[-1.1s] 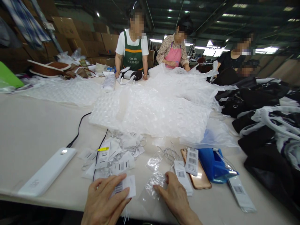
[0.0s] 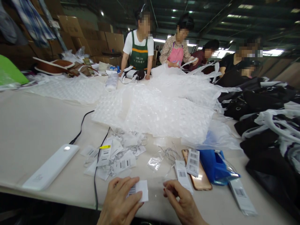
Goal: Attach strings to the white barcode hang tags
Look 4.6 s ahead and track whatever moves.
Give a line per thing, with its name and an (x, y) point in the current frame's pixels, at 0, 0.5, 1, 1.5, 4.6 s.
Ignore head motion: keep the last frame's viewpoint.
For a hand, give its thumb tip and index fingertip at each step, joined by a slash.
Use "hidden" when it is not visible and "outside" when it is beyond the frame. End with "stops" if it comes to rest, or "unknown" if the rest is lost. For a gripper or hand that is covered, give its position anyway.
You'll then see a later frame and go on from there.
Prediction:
white barcode hang tag: (136, 191) (141, 189) (148, 186) (146, 179) hidden
clear plastic sleeve: (159, 189) (162, 187) (161, 200) (161, 196) (168, 203)
left hand: (136, 195)/(142, 195) (140, 194)/(145, 195) (150, 191)/(152, 191) (149, 184)/(149, 183) unknown
right hand: (169, 189)/(166, 191) (171, 191)/(164, 195) (171, 202)/(159, 205) (169, 193)/(159, 188) (170, 212)/(169, 212)

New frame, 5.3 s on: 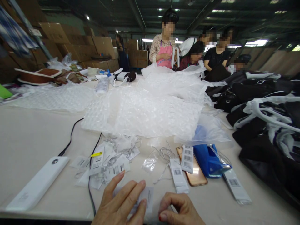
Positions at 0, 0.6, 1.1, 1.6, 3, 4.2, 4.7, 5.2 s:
white barcode hang tag: (140, 202) (140, 204) (142, 210) (147, 214) (148, 196) (153, 204) (152, 214) (151, 214)
clear plastic sleeve: (152, 206) (149, 206) (149, 212) (151, 215) (149, 197) (153, 204) (152, 212) (152, 212)
left hand: (142, 205)/(145, 205) (142, 214)/(144, 210) (146, 215)/(145, 216) (146, 217)/(147, 222) (144, 179)/(145, 186) (151, 187)/(152, 196) (146, 177)/(146, 181) (150, 170)/(147, 181)

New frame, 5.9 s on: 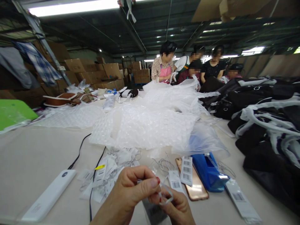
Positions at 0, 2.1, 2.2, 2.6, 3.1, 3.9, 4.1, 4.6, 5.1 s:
white barcode hang tag: (156, 209) (148, 201) (148, 205) (147, 211) (147, 215) (146, 220) (146, 220) (146, 220) (148, 224)
clear plastic sleeve: (156, 209) (148, 200) (148, 203) (147, 209) (147, 215) (146, 220) (146, 220) (146, 220) (149, 224)
right hand: (161, 200)/(154, 203) (153, 187)/(151, 188) (152, 188)/(152, 191) (150, 192)/(153, 200) (151, 192)/(152, 199) (151, 197)/(154, 202) (152, 197)/(156, 204) (153, 200)/(155, 204) (155, 188)/(153, 196)

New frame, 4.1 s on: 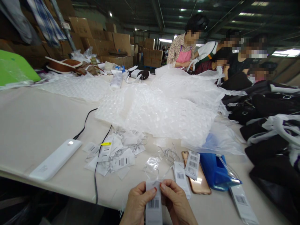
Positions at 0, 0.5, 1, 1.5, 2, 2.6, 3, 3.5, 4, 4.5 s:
white barcode hang tag: (153, 204) (153, 204) (155, 208) (155, 215) (159, 217) (153, 202) (155, 204) (157, 207) stops
clear plastic sleeve: (153, 204) (153, 204) (155, 208) (155, 215) (159, 217) (153, 201) (155, 202) (157, 205) stops
left hand: (159, 189)/(158, 187) (159, 190)/(158, 188) (161, 196)/(162, 193) (165, 202)/(166, 198) (167, 208)/(165, 208) (158, 190)/(159, 187) (159, 190)/(159, 186) (161, 194)/(162, 189) (164, 194)/(167, 190) (164, 197)/(167, 197)
right hand: (161, 185)/(162, 190) (162, 188)/(162, 191) (165, 178)/(161, 183) (166, 168)/(166, 170) (167, 160)/(167, 159) (170, 174)/(168, 176) (163, 186)/(162, 189) (165, 190)/(164, 193) (165, 195)/(165, 193) (166, 194)/(166, 193)

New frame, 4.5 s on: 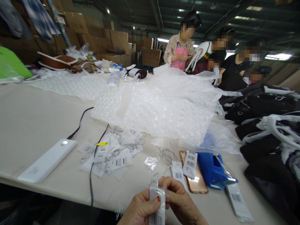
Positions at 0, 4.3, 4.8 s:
strip of clear tape: hidden (227, 166) (232, 180)
right hand: (164, 195)/(164, 193) (231, 174)/(233, 178) (231, 186)/(233, 194)

